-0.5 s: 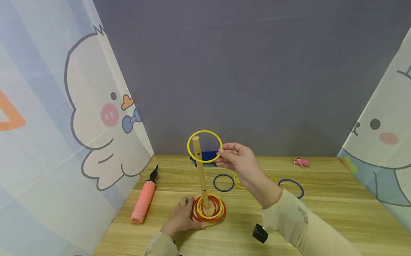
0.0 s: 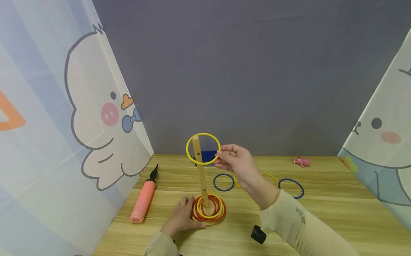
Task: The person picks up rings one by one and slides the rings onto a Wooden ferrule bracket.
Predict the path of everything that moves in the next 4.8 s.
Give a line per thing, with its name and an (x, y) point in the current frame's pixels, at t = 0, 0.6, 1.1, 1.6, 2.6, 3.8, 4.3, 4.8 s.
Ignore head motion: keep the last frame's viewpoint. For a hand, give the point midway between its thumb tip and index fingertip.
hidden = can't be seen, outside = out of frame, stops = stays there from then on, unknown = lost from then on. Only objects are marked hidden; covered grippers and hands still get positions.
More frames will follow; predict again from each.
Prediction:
yellow plastic ring: (204, 149) (206, 163) (208, 180) (209, 195) (208, 205) stops
right hand: (218, 152) (219, 168) (220, 184) (220, 199) (220, 208) (277, 203) (301, 202) (304, 197)

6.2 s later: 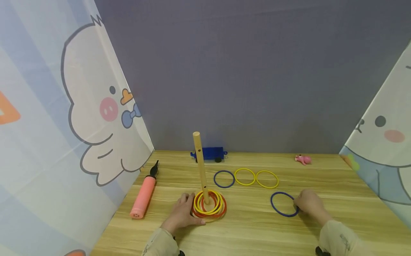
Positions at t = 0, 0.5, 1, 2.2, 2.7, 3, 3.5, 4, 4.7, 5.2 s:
blue plastic ring: (284, 204) (270, 213) (254, 214) (228, 210) (220, 205) (217, 199) (213, 185) (208, 156) (206, 144) (208, 164)
right hand: (303, 210) (284, 215) (266, 214) (241, 207) (232, 200) (230, 195) (227, 181) (224, 151) (221, 141) (221, 161)

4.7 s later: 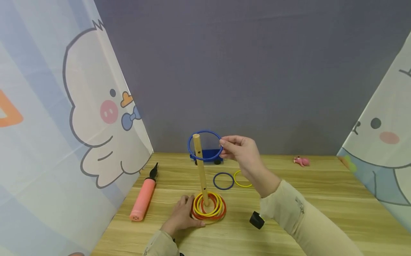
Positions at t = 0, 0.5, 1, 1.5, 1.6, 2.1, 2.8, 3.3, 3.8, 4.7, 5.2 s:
blue plastic ring: (205, 145) (207, 166) (210, 188) (209, 203) (208, 204) stops
yellow plastic ring: (266, 181) (266, 181) (266, 181) (266, 181) (266, 181) (266, 181) (266, 181) (266, 181) (265, 180) (264, 184) (261, 202)
right hand: (220, 142) (220, 163) (221, 185) (218, 200) (218, 201) (219, 203) (254, 196) (276, 191) (277, 193) (279, 196) (278, 206)

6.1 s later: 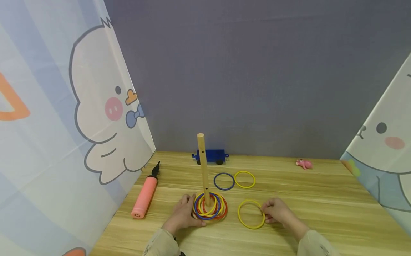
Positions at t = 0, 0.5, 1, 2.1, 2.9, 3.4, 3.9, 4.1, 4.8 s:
yellow plastic ring: (251, 214) (247, 212) (238, 214) (225, 199) (220, 172) (213, 153) (211, 142) (211, 142) (211, 161)
right hand: (265, 215) (259, 215) (251, 215) (240, 197) (235, 170) (231, 149) (228, 137) (227, 138) (225, 159)

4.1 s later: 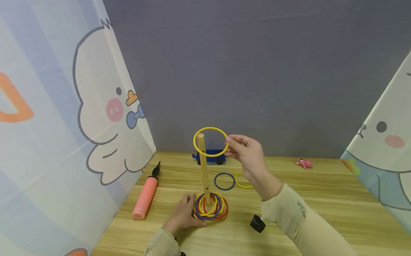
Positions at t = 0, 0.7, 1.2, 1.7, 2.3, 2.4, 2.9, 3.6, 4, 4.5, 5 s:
yellow plastic ring: (211, 142) (211, 161) (212, 180) (211, 196) (211, 201) stops
yellow plastic ring: (245, 179) (245, 179) (245, 179) (245, 179) (245, 179) (245, 179) (245, 179) (245, 179) (248, 183) (249, 191) (250, 208)
right hand: (227, 138) (225, 159) (225, 179) (222, 195) (222, 200) (222, 200) (238, 196) (252, 191) (254, 196) (261, 201) (265, 210)

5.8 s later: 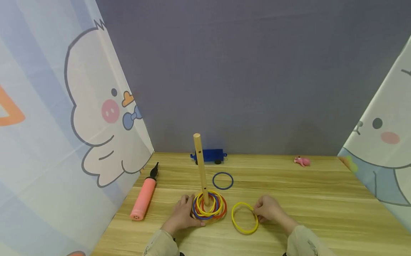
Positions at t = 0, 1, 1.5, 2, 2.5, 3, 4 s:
yellow plastic ring: (245, 218) (223, 207) (215, 193) (209, 172) (203, 148) (202, 150) (209, 193)
right hand: (257, 219) (236, 205) (229, 191) (224, 172) (220, 147) (217, 147) (220, 192)

